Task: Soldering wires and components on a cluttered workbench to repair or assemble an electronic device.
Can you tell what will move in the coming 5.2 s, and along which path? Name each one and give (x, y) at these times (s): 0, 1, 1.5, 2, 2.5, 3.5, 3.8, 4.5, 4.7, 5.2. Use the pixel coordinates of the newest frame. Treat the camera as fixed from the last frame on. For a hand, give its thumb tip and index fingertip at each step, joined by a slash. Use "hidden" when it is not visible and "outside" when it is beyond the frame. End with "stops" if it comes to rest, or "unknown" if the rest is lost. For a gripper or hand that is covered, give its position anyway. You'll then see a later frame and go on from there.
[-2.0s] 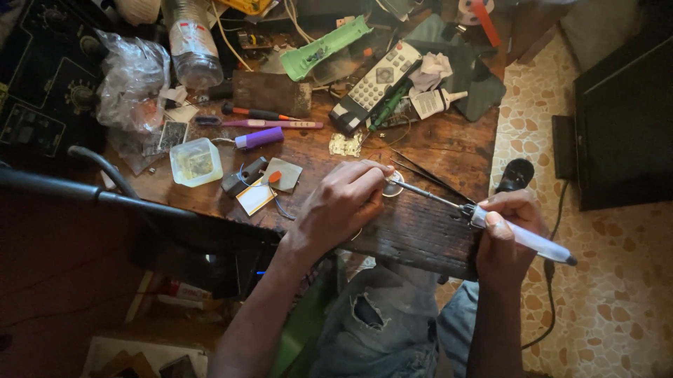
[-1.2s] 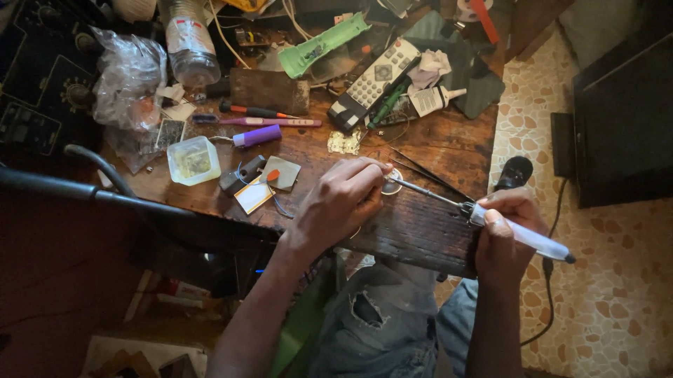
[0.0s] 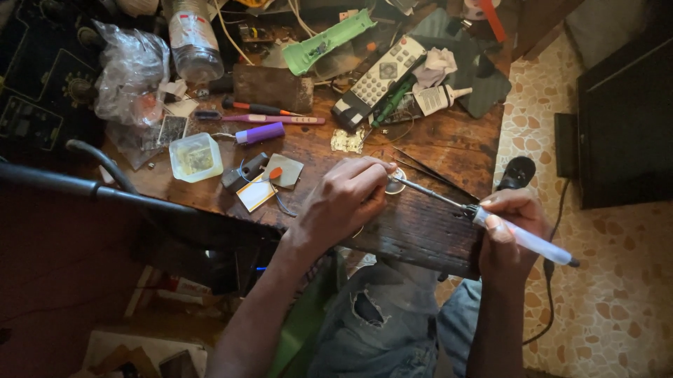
left hand: (384, 184)/(381, 189) (384, 181)/(391, 176) (384, 185)/(381, 190) (384, 186)/(380, 190) (383, 185)/(379, 191) (382, 184)/(381, 188) (383, 185)/(380, 189) (383, 183)/(393, 170) (382, 184)/(392, 172) (382, 183)/(386, 184)
right hand: (489, 217)/(491, 207) (490, 223)/(487, 212) (491, 218)/(493, 209) (489, 218)/(493, 207) (491, 218)/(493, 208) (492, 219)/(492, 209) (491, 216)/(492, 208) (500, 222)/(498, 211) stops

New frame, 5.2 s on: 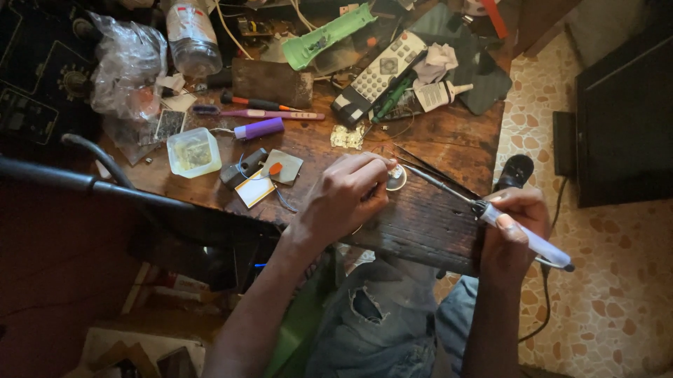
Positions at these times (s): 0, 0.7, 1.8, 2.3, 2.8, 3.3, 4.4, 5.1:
soldering iron with translucent handle: (494, 216) (499, 216) (492, 239) (492, 243) (494, 247) (483, 268) (371, 190) (324, 269)
thin blue wire with small orange component: (273, 171) (273, 171) (273, 171) (273, 174) (262, 194) (295, 216) (286, 229) (285, 244)
left hand: (381, 180)/(385, 181) (386, 182)/(386, 182) (241, 160)/(251, 165) (280, 201)/(262, 180) (243, 196)/(244, 189) (291, 196)/(287, 197) (266, 197)/(274, 190) (274, 198)/(273, 193)
right hand: (502, 221)/(500, 207) (512, 219)/(505, 204) (498, 242)/(502, 226) (498, 249)/(502, 228) (500, 249)/(499, 233) (493, 310)/(476, 249) (327, 209)/(344, 200) (287, 298)/(301, 294)

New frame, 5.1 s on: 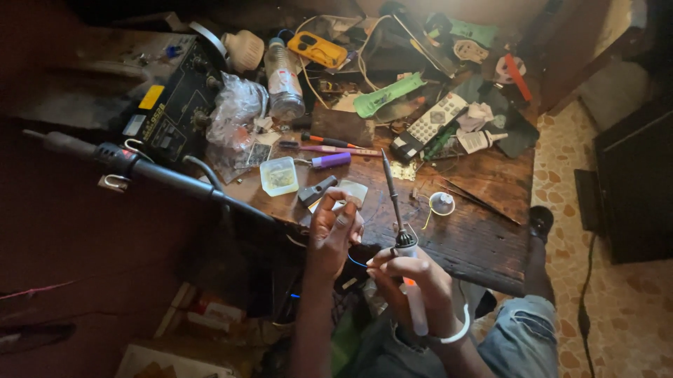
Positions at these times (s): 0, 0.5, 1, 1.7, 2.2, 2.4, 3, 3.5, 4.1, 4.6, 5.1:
soldering iron with translucent handle: (406, 252) (427, 237) (461, 225) (490, 236) (460, 218) (434, 211) (425, 209) (413, 203) stops
thin blue wire with small orange component: (351, 250) (393, 241) (312, 220) (344, 209) (337, 196) (335, 196) (331, 196) (326, 188) (327, 185) stops
grey square metal plate: (352, 192) (352, 192) (352, 192) (337, 178) (330, 175) (332, 174) (332, 174) hidden hidden hidden hidden
left hand: (351, 206)/(349, 204) (392, 238)/(400, 238) (316, 212)/(316, 217) (356, 206)/(355, 208) (352, 185)/(351, 175) (354, 184)/(349, 176) (351, 180)/(348, 180) (347, 170)/(342, 171) (349, 170)/(342, 170) (347, 167)/(347, 168) (348, 168)/(347, 169)
right hand: (374, 276)/(388, 271) (400, 254)/(407, 253) (440, 242)/(442, 230) (476, 247)/(470, 240) (459, 230)/(463, 206) (431, 223)/(437, 204) (422, 210)/(423, 195) (412, 204)/(415, 189) (406, 213)/(410, 193) (406, 216)/(410, 200) (409, 218)/(411, 201)

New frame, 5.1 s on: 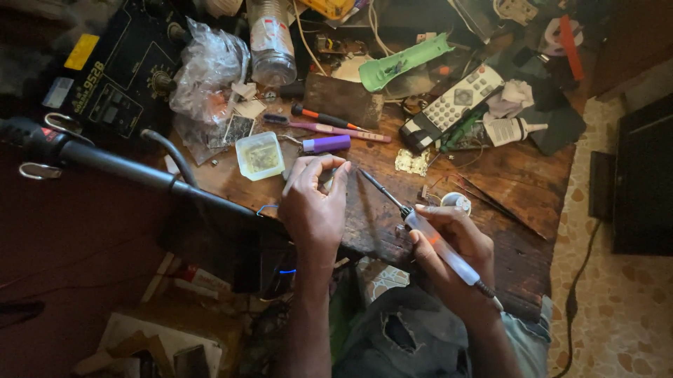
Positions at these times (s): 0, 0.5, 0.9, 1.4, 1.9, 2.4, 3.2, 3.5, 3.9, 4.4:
soldering iron with translucent handle: (416, 220) (416, 221) (416, 220) (417, 221) (417, 221) (416, 221) (419, 221) (418, 220) (418, 221) (490, 251)
thin blue wire with small orange component: (323, 182) (324, 182) (323, 181) (323, 181) (324, 182) (323, 182) (324, 182) (324, 182) (324, 183) (349, 185)
left hand: (345, 165)/(343, 166) (346, 167)/(343, 167) (344, 167)/(343, 168) (344, 166)/(343, 168) (343, 167)/(343, 168) (343, 166)/(341, 169) (345, 166)/(343, 169) (345, 167)/(343, 168) (345, 168)/(344, 168) (376, 162)/(372, 162)
right hand: (415, 237)/(420, 214) (413, 235)/(417, 213) (413, 235)/(418, 212) (414, 234)/(419, 211) (415, 233)/(419, 213) (414, 236)/(418, 214) (416, 235)/(421, 212) (415, 234)/(421, 213) (413, 234)/(420, 212) (487, 267)/(506, 256)

